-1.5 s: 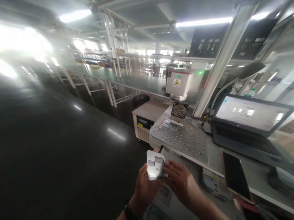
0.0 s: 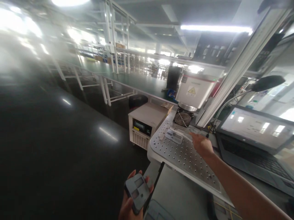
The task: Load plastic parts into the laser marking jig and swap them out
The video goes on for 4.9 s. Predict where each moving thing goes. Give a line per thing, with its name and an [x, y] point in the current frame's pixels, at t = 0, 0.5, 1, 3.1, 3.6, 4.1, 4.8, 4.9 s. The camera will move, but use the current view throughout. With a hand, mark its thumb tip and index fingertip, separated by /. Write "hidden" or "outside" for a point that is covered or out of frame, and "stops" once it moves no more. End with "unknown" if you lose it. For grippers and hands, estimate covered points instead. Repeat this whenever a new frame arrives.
stack of grey plastic panels: [137, 191] [139, 192] [143, 195] [157, 195] [154, 195] [152, 194] [149, 193] [149, 192]
grey plastic panel with windows: [175, 136] [174, 159] [169, 213] stops
grey plastic panel with windows: [185, 134] [176, 150] [176, 141] [177, 137] stops
left hand: [130, 192]/[132, 174] [139, 205]/[133, 177] [143, 206]/[135, 179] [163, 198]/[157, 180] unknown
right hand: [194, 138]/[189, 134] [188, 146]/[183, 144] [185, 150]/[179, 147] unknown

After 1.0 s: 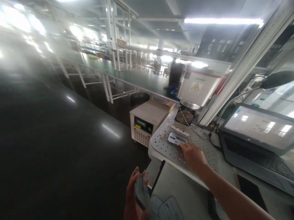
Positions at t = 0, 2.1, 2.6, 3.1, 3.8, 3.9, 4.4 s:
stack of grey plastic panels: [142, 194] [157, 194] [154, 194] [152, 193] [148, 192] stops
grey plastic panel with windows: [170, 210] [170, 210] [170, 210] [170, 210] [170, 210] [170, 210] [163, 211]
left hand: [142, 206]/[135, 177] [163, 197]/[157, 179] unknown

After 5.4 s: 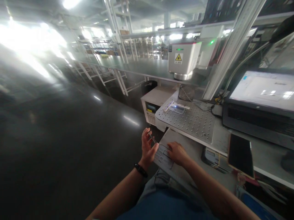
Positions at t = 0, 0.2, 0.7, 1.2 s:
right hand: [169, 151]/[166, 148] [169, 152]/[167, 150] [166, 153]/[166, 152] [173, 161]/[169, 153]

